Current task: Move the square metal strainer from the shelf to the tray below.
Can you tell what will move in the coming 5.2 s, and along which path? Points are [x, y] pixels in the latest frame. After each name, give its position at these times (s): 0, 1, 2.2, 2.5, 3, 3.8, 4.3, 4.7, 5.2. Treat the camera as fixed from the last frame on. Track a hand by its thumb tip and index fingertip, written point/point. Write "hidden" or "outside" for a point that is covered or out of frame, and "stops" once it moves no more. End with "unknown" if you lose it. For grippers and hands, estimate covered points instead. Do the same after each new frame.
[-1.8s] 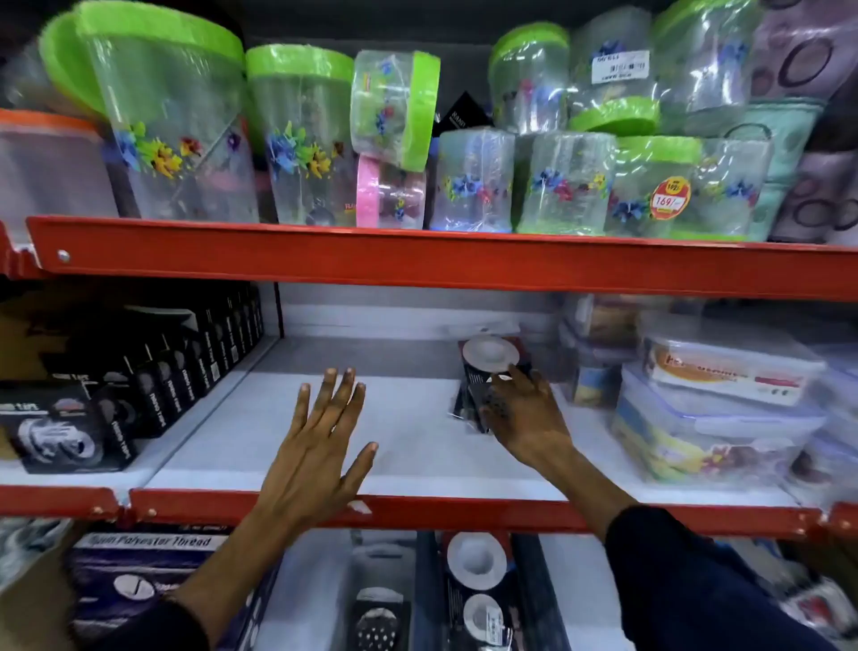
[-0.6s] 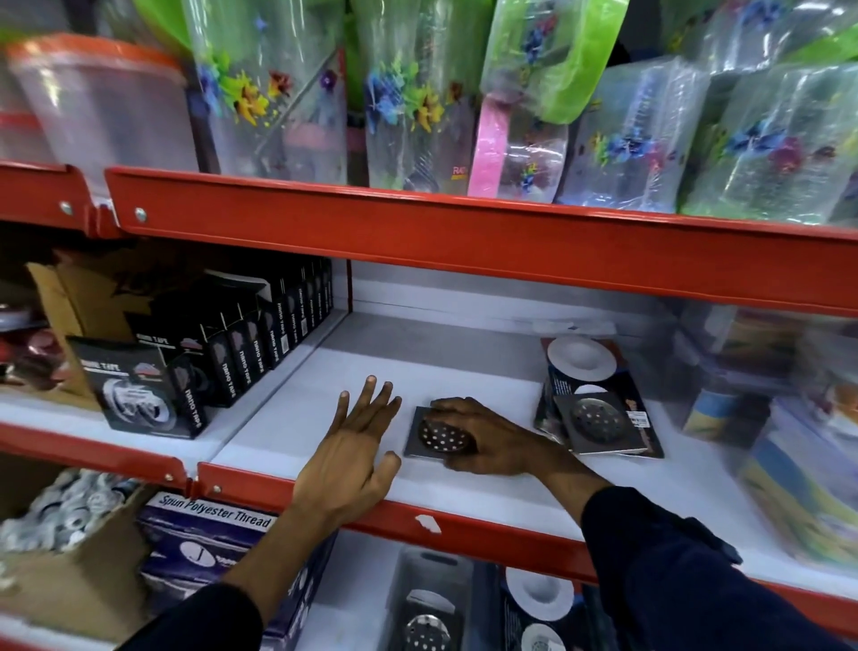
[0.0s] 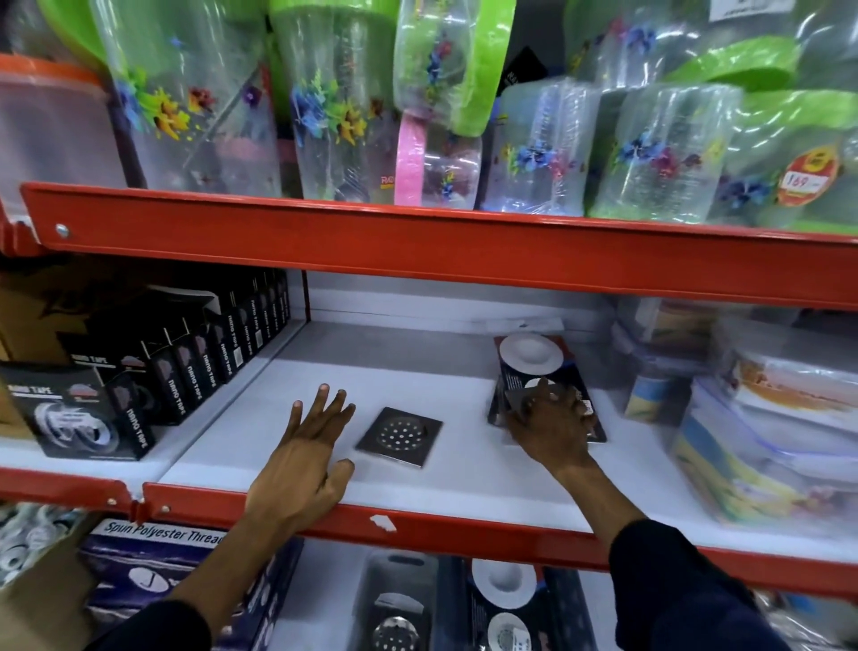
square metal strainer: [542, 407] [392, 428] [444, 434] [444, 434] [444, 434] [397, 422] [402, 626] [385, 621] [382, 644]
packaged round white strainer: [539, 380] [539, 380] [547, 382] [555, 405] [569, 416] [561, 424] stops
left hand: [344, 459]/[353, 400] [338, 459]/[350, 399] [524, 436]/[513, 409] [529, 470]/[523, 438] [455, 440]/[448, 393] [341, 436]/[343, 398] [340, 445]/[339, 409] stops
right hand: [506, 415]/[540, 401] [396, 457]/[389, 409] [574, 436]/[576, 425] [583, 465]/[592, 467] [529, 452]/[543, 397] [400, 461]/[417, 383] outside/[410, 571] outside/[396, 579] outside/[383, 583]

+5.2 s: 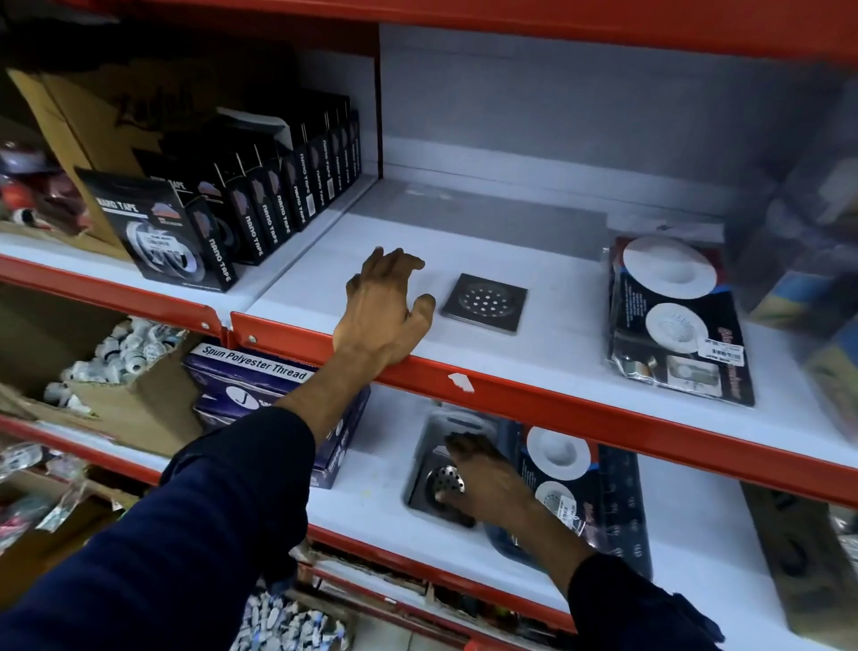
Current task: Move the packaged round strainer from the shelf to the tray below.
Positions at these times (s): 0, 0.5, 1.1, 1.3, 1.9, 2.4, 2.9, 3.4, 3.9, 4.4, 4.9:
square metal strainer: [485, 302] [485, 302] [491, 296] [506, 348] [459, 475] [440, 483] [458, 499] stops
packaged round white strainer: [674, 313] [674, 313] [674, 313] [674, 313] [674, 313] [674, 313] [674, 313] [674, 313] [697, 323] [669, 466] [585, 586]
left hand: [421, 299]/[419, 266] [423, 303]/[421, 260] [417, 299]/[419, 257] [418, 304]/[419, 264] [417, 301]/[418, 264] [417, 300]/[418, 263] [430, 312]/[435, 269] [578, 334]/[583, 299] [642, 347]/[616, 314] [577, 528]/[575, 497] outside/[519, 620]
right hand: [441, 491]/[445, 437] [476, 332]/[494, 270] [476, 336]/[504, 257] [482, 399]/[518, 292] [446, 505]/[461, 442] [434, 495]/[439, 444] [531, 343]/[558, 278] [689, 335]/[731, 305] [755, 365]/[784, 336] [717, 581]/[711, 532] outside/[634, 641]

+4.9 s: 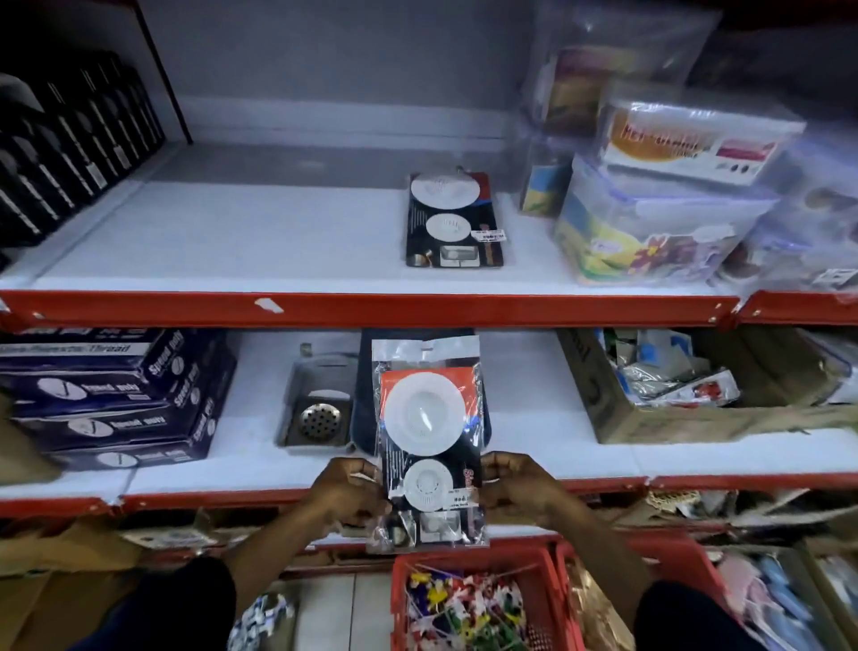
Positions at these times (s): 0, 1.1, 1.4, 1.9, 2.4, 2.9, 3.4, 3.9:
packaged round white strainer: [426, 450] [415, 388] [415, 388] [415, 388] [415, 388] hidden hidden hidden
packaged round white strainer: [452, 219] [452, 219] [448, 216] [450, 229] [435, 362] [427, 414] [419, 389] [419, 388]
left hand: [382, 525]/[378, 494] [428, 268]/[415, 216] [421, 233]/[406, 229] [396, 264]/[398, 242] [376, 411]/[372, 400] [381, 465]/[382, 438] [368, 412]/[374, 395] [301, 453]/[334, 438]
right hand: [476, 504]/[472, 478] [459, 252]/[476, 219] [480, 239]/[488, 238] [506, 277]/[507, 251] [487, 421]/[494, 404] [474, 469]/[471, 445] [459, 422]/[454, 391] [433, 463]/[413, 455]

